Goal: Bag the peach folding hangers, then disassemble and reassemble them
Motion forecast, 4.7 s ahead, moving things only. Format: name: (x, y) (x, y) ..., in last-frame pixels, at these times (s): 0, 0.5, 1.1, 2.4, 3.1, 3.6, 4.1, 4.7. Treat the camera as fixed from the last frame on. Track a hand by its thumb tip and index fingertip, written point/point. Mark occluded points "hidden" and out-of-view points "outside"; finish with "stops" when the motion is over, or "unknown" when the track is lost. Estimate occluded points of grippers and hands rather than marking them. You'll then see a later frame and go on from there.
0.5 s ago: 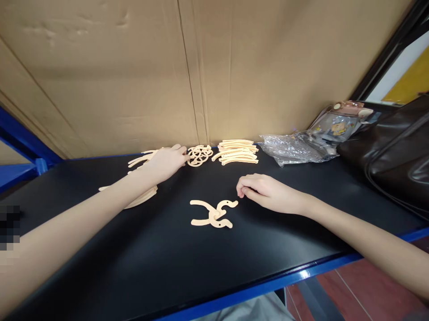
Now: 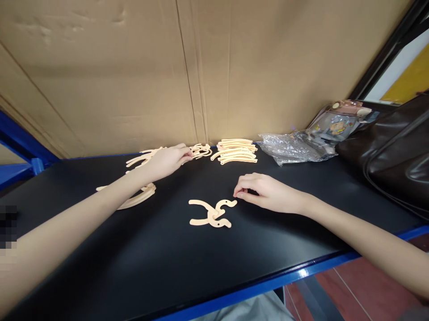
peach hanger hinged centre piece: (212, 214) (212, 214) (212, 214) (212, 214) (212, 214) (212, 214) (211, 206) (201, 232)
peach hanger hook: (196, 153) (196, 168) (208, 198) (209, 204) (209, 204) (209, 204) (206, 196) (221, 190)
pair of curved peach hanger arms: hidden hidden (233, 159) (223, 179) (218, 179) (222, 174) stops
left hand: (191, 157)/(190, 161) (194, 166)/(192, 174) (214, 229)/(216, 189) (214, 222)/(219, 202) (203, 194)/(201, 186) (211, 221)/(216, 203) (209, 214)/(210, 209) (208, 210)/(211, 208)
right hand: (238, 195)/(237, 201) (239, 189)/(237, 192) (243, 165)/(237, 160) (226, 182)/(223, 176) (228, 181)/(223, 174) (233, 173)/(230, 171) (221, 218)/(217, 200) (221, 192)/(222, 188)

